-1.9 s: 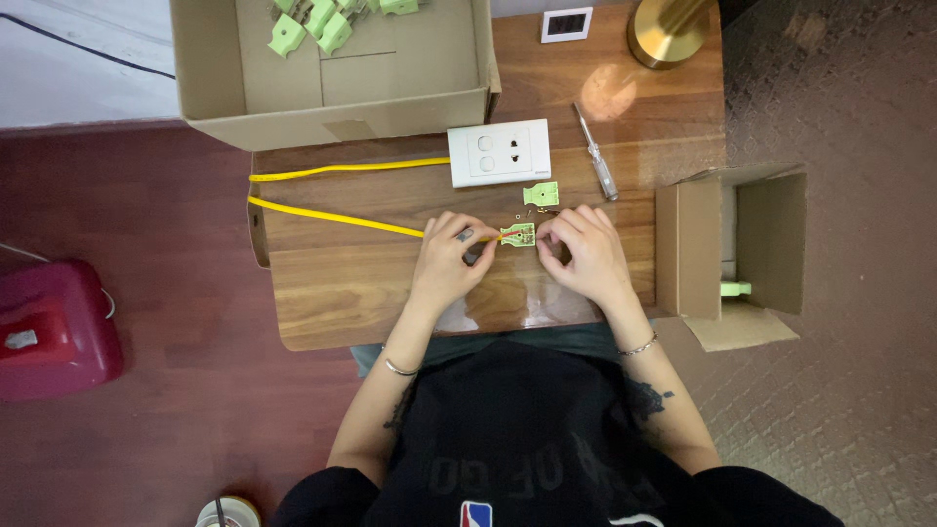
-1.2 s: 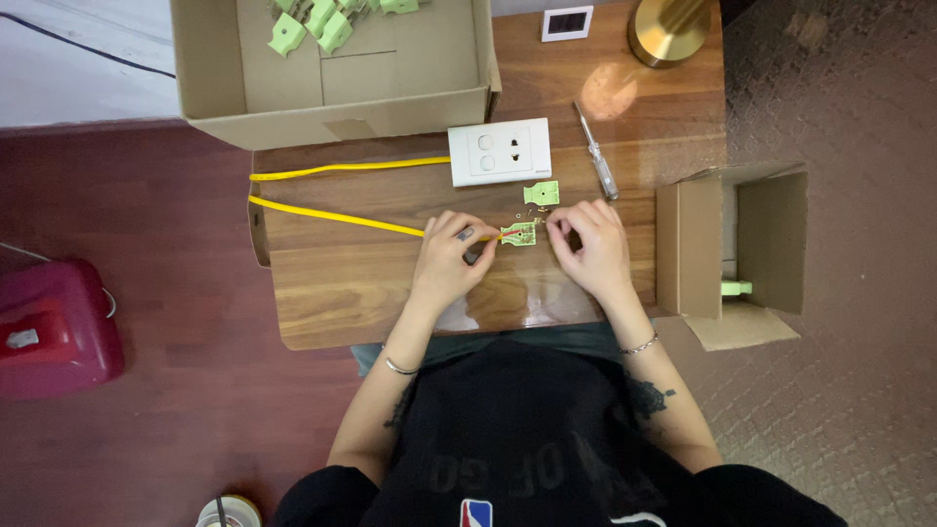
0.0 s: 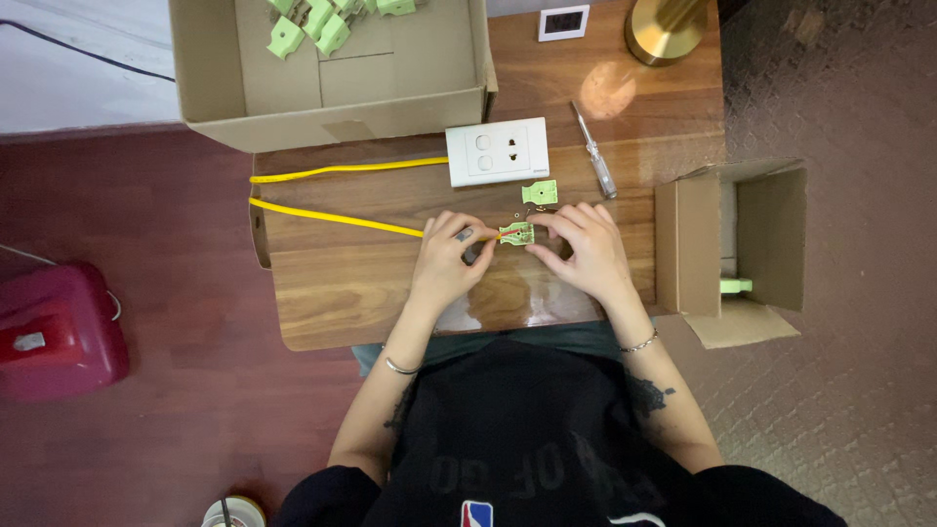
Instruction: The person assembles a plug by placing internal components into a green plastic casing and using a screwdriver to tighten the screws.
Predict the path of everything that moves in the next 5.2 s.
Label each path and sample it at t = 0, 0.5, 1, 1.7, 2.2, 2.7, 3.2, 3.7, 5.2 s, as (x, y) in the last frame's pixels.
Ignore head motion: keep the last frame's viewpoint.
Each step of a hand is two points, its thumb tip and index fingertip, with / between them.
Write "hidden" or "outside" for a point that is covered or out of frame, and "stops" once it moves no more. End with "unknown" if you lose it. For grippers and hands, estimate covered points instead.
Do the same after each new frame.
brass plug prong: hidden hidden hidden hidden hidden hidden (542, 222) (542, 223) (531, 237)
left hand: (492, 244)/(494, 240) (474, 245)/(488, 241) (466, 225)/(479, 221) (482, 206)/(496, 198) (471, 208)/(484, 199) (516, 248)/(512, 222) stops
right hand: (529, 246)/(531, 223) (528, 245)/(530, 224) (529, 245)/(531, 224) (529, 246)/(532, 224) (529, 246)/(531, 224) (528, 246)/(529, 224) (557, 230)/(550, 225) (551, 228)/(550, 223) (536, 238)/(536, 236)

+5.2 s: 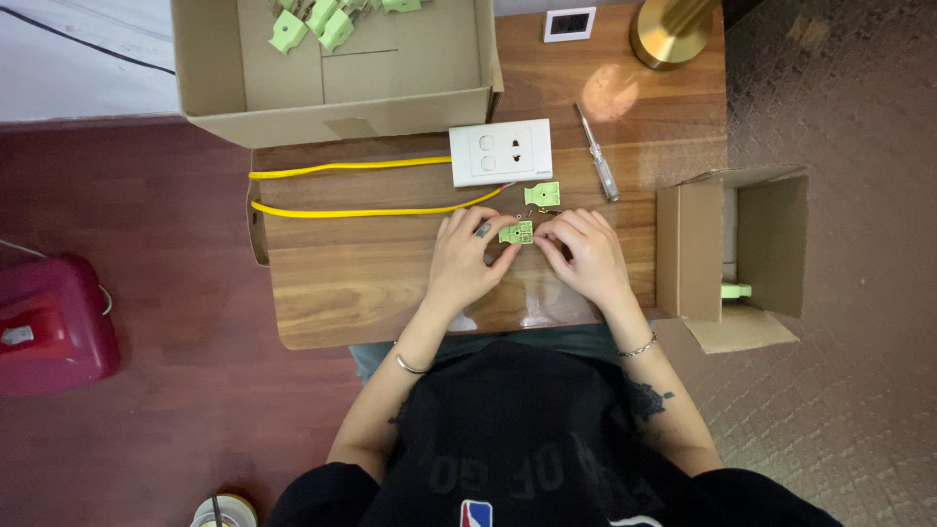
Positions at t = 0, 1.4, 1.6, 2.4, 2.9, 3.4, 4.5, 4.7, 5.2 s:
brass plug prong: (548, 211) (546, 215) (545, 218) (534, 228) (533, 228) hidden (535, 228) stops
right hand: (538, 239)/(538, 238) (561, 220)/(560, 221) (558, 222)/(560, 223) (542, 227)/(544, 226) (541, 226)/(543, 226) (528, 237)/(530, 228) (549, 219)/(544, 209) (548, 209)/(543, 196) (549, 212)/(552, 200)

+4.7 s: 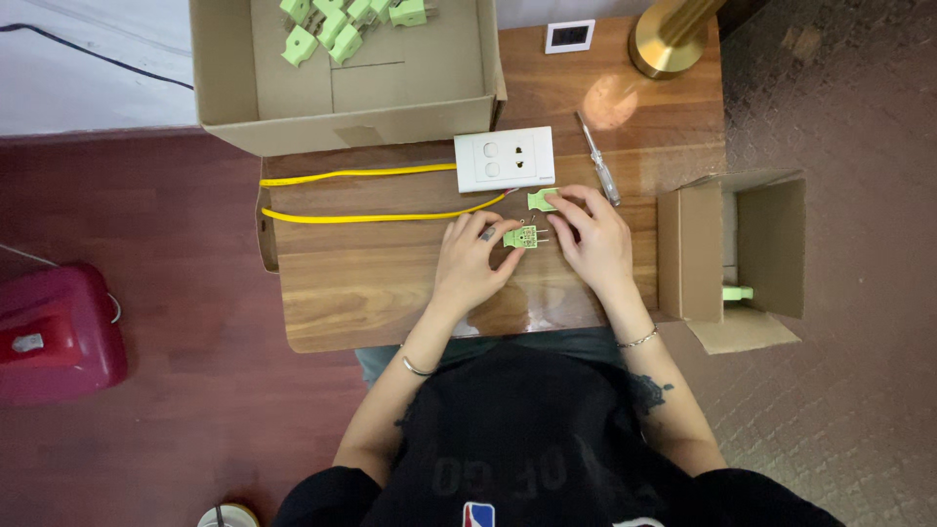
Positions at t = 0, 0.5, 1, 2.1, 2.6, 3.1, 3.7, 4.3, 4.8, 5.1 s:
green plug casing cover: (543, 199) (550, 205) (556, 205) (557, 205) (534, 229) (522, 236) stops
right hand: (550, 214)/(546, 201) (551, 217)/(554, 205) (560, 211)/(559, 204) (553, 217)/(566, 196) (532, 242)/(538, 217) (529, 248)/(530, 226) (526, 249)/(528, 227) (527, 252)/(527, 233) stops

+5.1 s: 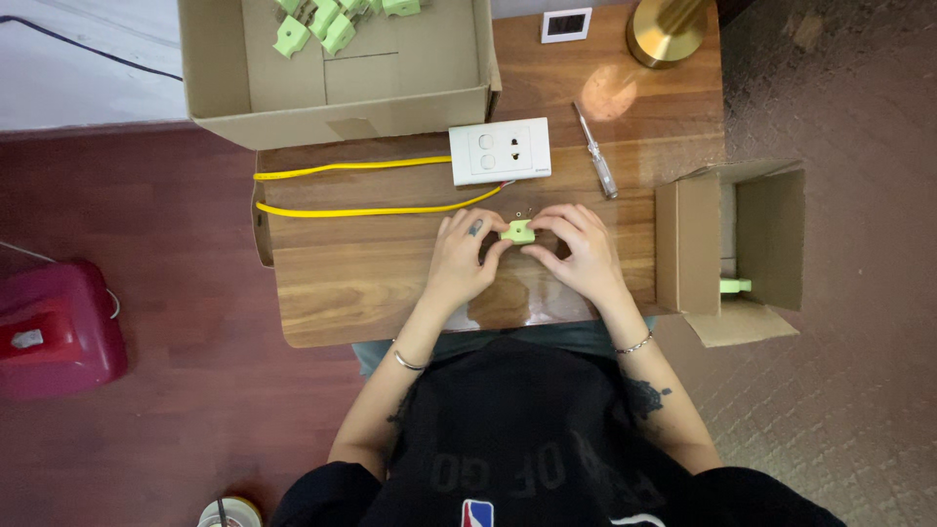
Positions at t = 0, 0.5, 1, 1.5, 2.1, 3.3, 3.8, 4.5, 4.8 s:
green plug casing base: (518, 231) (518, 233) (518, 234) (518, 233) (519, 233) (524, 233) (520, 236) (513, 211) (511, 208)
green plug casing cover: (518, 233) (518, 235) (518, 235) (518, 235) (519, 234) (524, 235) (520, 237) (513, 211) (511, 208)
brass plug prong: (540, 238) (540, 238) (540, 237) (540, 236) (541, 236) (541, 237) (539, 241) (527, 194) (526, 192)
brass plug prong: hidden (540, 228) (540, 228) (540, 228) (541, 227) (542, 228) (532, 211) (519, 189) (517, 187)
left hand: (511, 241)/(505, 233) (496, 235)/(511, 221) (487, 236)/(496, 229) (494, 230)/(493, 227) (498, 231)/(497, 228) (517, 246)/(517, 233) (504, 248)/(514, 241) (515, 227)/(512, 212) (511, 224)/(509, 209)
right hand: (525, 244)/(529, 227) (524, 244)/(527, 223) (522, 246)/(527, 223) (523, 244)/(528, 223) (524, 243)/(529, 222) (523, 243)/(528, 223) (526, 249)/(528, 226) (550, 217)/(547, 204) (539, 213)/(534, 209)

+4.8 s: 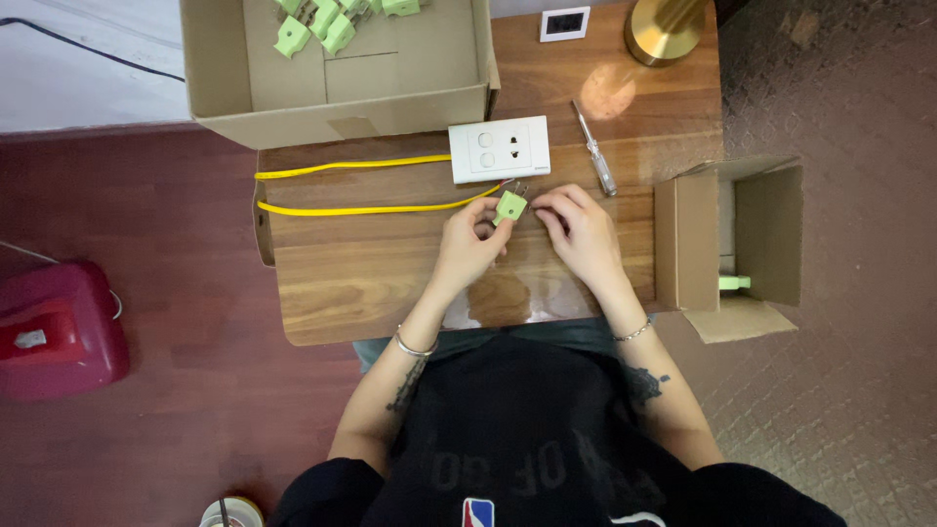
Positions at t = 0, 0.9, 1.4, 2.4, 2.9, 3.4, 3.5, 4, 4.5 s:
clear-handled screwdriver: (593, 148) (593, 148) (593, 148) (591, 151) (598, 198) (555, 236) stops
right hand: (539, 211)/(533, 207) (527, 216)/(528, 216) (522, 216)/(530, 213) (593, 177)/(609, 175) (605, 212)/(617, 207) (563, 252)/(567, 240) (561, 250)/(567, 239) (558, 247)/(565, 238) (557, 241)/(563, 227)

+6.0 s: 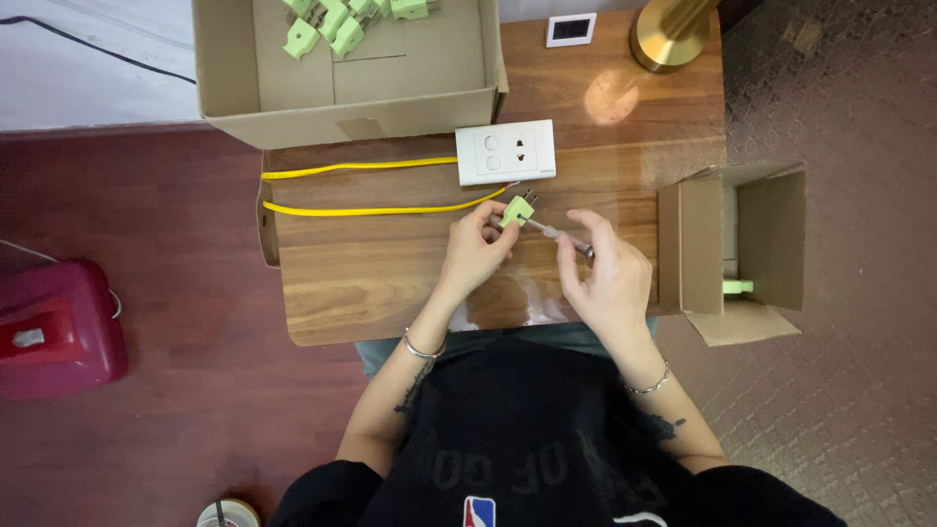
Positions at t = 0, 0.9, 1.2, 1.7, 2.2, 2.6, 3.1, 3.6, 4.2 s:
right hand: (564, 241)/(570, 215) (559, 240)/(564, 236) (566, 247)/(574, 234) (561, 237)/(557, 217) (559, 247)/(559, 229) (551, 243)/(560, 218) (560, 245)/(563, 236) stops

